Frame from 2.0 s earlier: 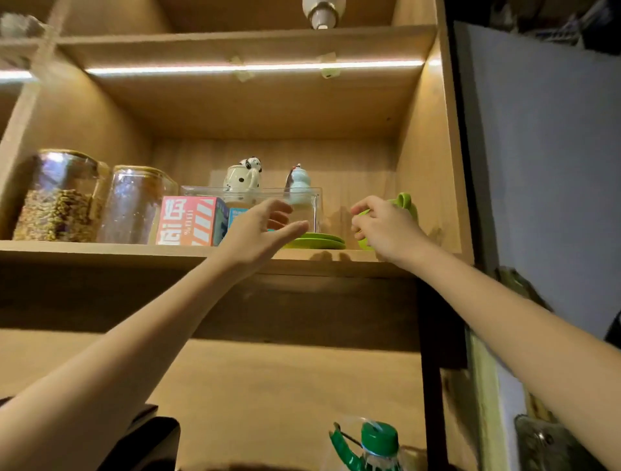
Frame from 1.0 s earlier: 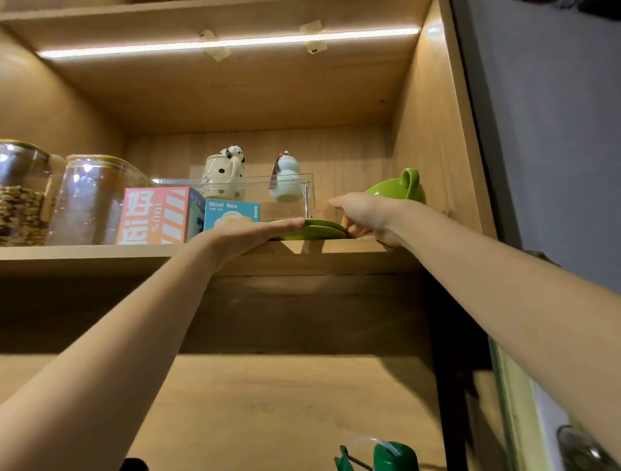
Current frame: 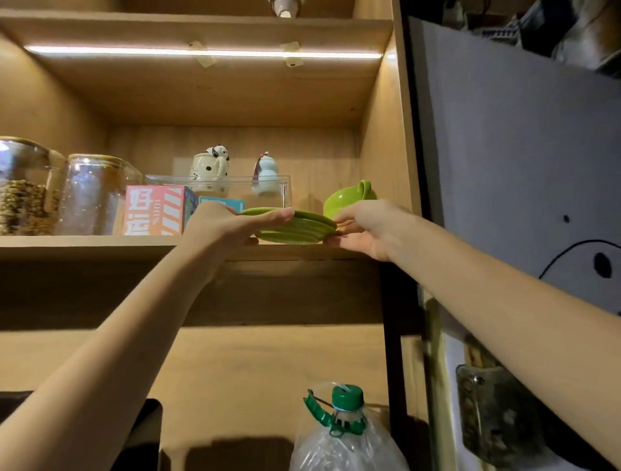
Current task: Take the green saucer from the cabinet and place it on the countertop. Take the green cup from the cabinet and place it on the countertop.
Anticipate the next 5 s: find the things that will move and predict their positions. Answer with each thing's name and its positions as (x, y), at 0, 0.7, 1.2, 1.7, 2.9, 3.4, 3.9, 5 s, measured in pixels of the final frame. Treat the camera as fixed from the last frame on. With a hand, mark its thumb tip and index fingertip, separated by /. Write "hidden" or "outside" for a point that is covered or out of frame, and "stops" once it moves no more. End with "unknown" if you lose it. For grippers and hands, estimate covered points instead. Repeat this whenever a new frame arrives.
green saucer: (288, 218) outside outside outside outside outside stops
green saucer: (288, 231) outside outside outside outside outside stops
left hand: (297, 211)/(270, 222) outside/(237, 460) outside outside outside outside outside (354, 209)/(333, 195)
right hand: (333, 225)/(337, 221) outside outside outside outside outside outside (385, 209)/(376, 193)

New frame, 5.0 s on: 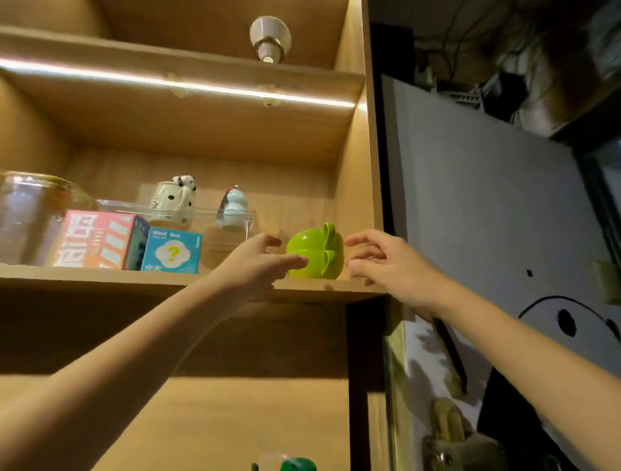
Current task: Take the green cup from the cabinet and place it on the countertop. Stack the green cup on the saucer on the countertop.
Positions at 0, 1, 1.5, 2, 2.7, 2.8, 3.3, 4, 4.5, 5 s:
green cup: (313, 242) (314, 241) (322, 226) (333, 251) outside outside hidden hidden hidden hidden
green cup: (315, 264) (314, 264) (320, 258) (334, 297) outside outside hidden hidden hidden hidden
left hand: (309, 259)/(291, 241) (323, 254)/(295, 264) (333, 242)/(301, 246) (353, 278)/(319, 284) outside outside unknown
right hand: (343, 260)/(336, 242) (346, 232)/(344, 252) (364, 210)/(352, 242) (393, 238)/(369, 268) outside outside unknown

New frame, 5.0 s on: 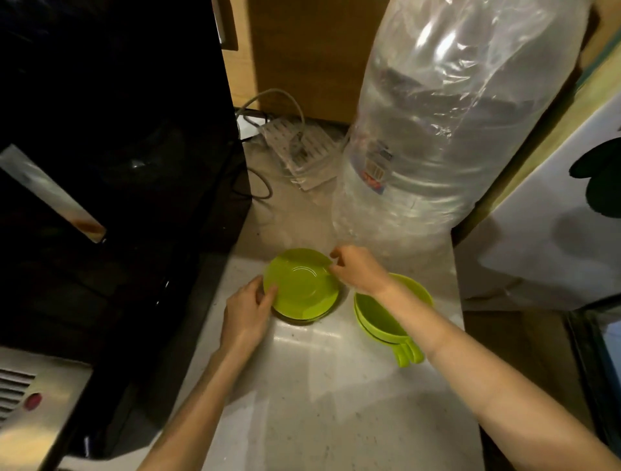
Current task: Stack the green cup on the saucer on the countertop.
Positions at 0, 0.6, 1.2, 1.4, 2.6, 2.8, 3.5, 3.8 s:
green saucer: (302, 283) (297, 288) (273, 372) (280, 375) (287, 369) stops
green cup: (395, 304) (395, 304) (395, 304) (395, 304) (395, 304) (395, 304) (389, 296) (344, 264)
left hand: (274, 286)/(270, 281) (273, 302)/(268, 275) (245, 403)/(236, 371) (254, 406)/(245, 373) (369, 306)/(357, 282) (377, 296)/(373, 302) (366, 313)/(366, 285) (322, 285)/(311, 246)
right hand: (329, 264)/(332, 261) (327, 272)/(331, 272) (310, 347)/(316, 353) (317, 354)/(321, 356) (454, 292)/(451, 293) (437, 300)/(434, 309) (421, 305)/(416, 302) (374, 277)/(376, 263)

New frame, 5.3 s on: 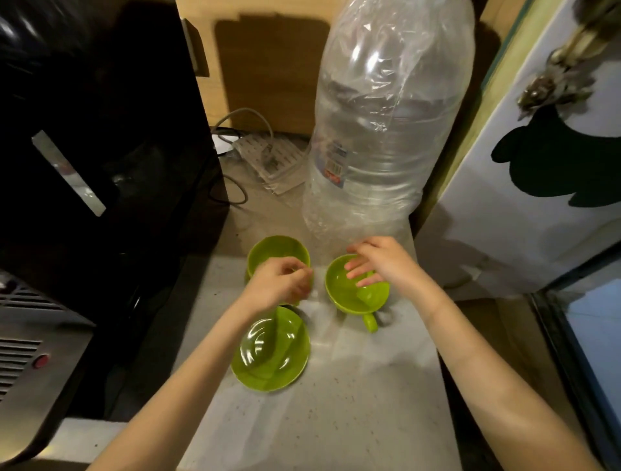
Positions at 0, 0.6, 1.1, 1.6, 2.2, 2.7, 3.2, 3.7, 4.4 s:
green saucer: (271, 348) (271, 348) (271, 348) (271, 348) (271, 348) (271, 348) (271, 358) (285, 371) (420, 102)
green cup: (356, 285) (355, 284) (350, 280) (272, 314) (264, 339) (267, 339) (268, 337) (285, 349) (464, 3)
left hand: (310, 270)/(313, 276) (338, 296)/(339, 292) (330, 296)/(331, 288) (251, 335)/(250, 318) (243, 364)/(242, 345) (227, 350)/(232, 350) (236, 369)/(237, 365) (251, 378)/(250, 370) (360, 61)/(374, 76)
right hand: (352, 245)/(343, 250) (377, 293)/(377, 294) (377, 290)/(373, 290) (305, 316)/(301, 324) (295, 341)/(290, 343) (309, 323)/(308, 331) (305, 347)/(302, 339) (321, 367)/(322, 356) (529, 73)/(528, 76)

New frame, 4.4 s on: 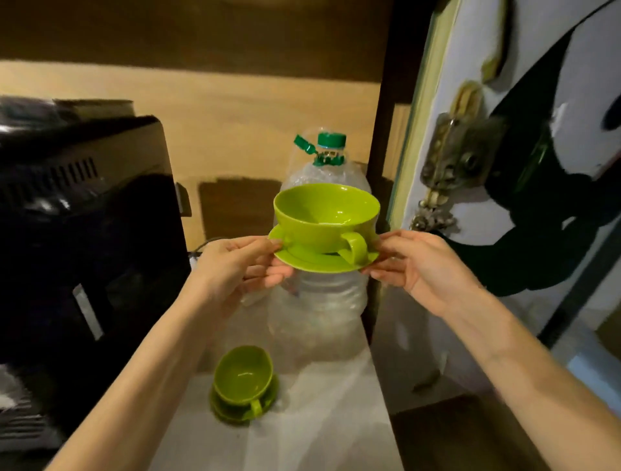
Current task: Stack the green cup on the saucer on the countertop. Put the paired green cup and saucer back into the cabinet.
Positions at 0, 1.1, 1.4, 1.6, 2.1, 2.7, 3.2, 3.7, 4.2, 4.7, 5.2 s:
green saucer: (322, 255) outside outside outside outside outside outside outside stops
green cup: (326, 219) outside outside outside outside outside outside outside stops
left hand: (282, 242)/(289, 250) outside unknown
right hand: (373, 241)/(370, 244) outside unknown

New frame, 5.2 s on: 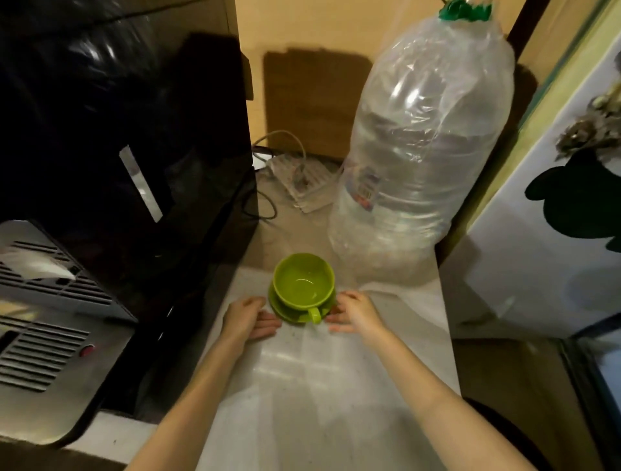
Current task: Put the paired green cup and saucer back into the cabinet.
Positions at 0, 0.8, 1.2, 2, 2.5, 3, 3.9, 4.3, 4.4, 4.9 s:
green saucer: (302, 299) (306, 299) (323, 265) outside hidden hidden hidden hidden hidden hidden
green cup: (304, 281) (307, 281) (326, 240) outside hidden hidden hidden hidden hidden hidden
left hand: (264, 301)/(268, 301) (287, 310)/(282, 301) (301, 268)/(294, 262) outside unknown
right hand: (336, 297)/(333, 297) (335, 315)/(335, 303) (354, 279)/(366, 266) outside unknown

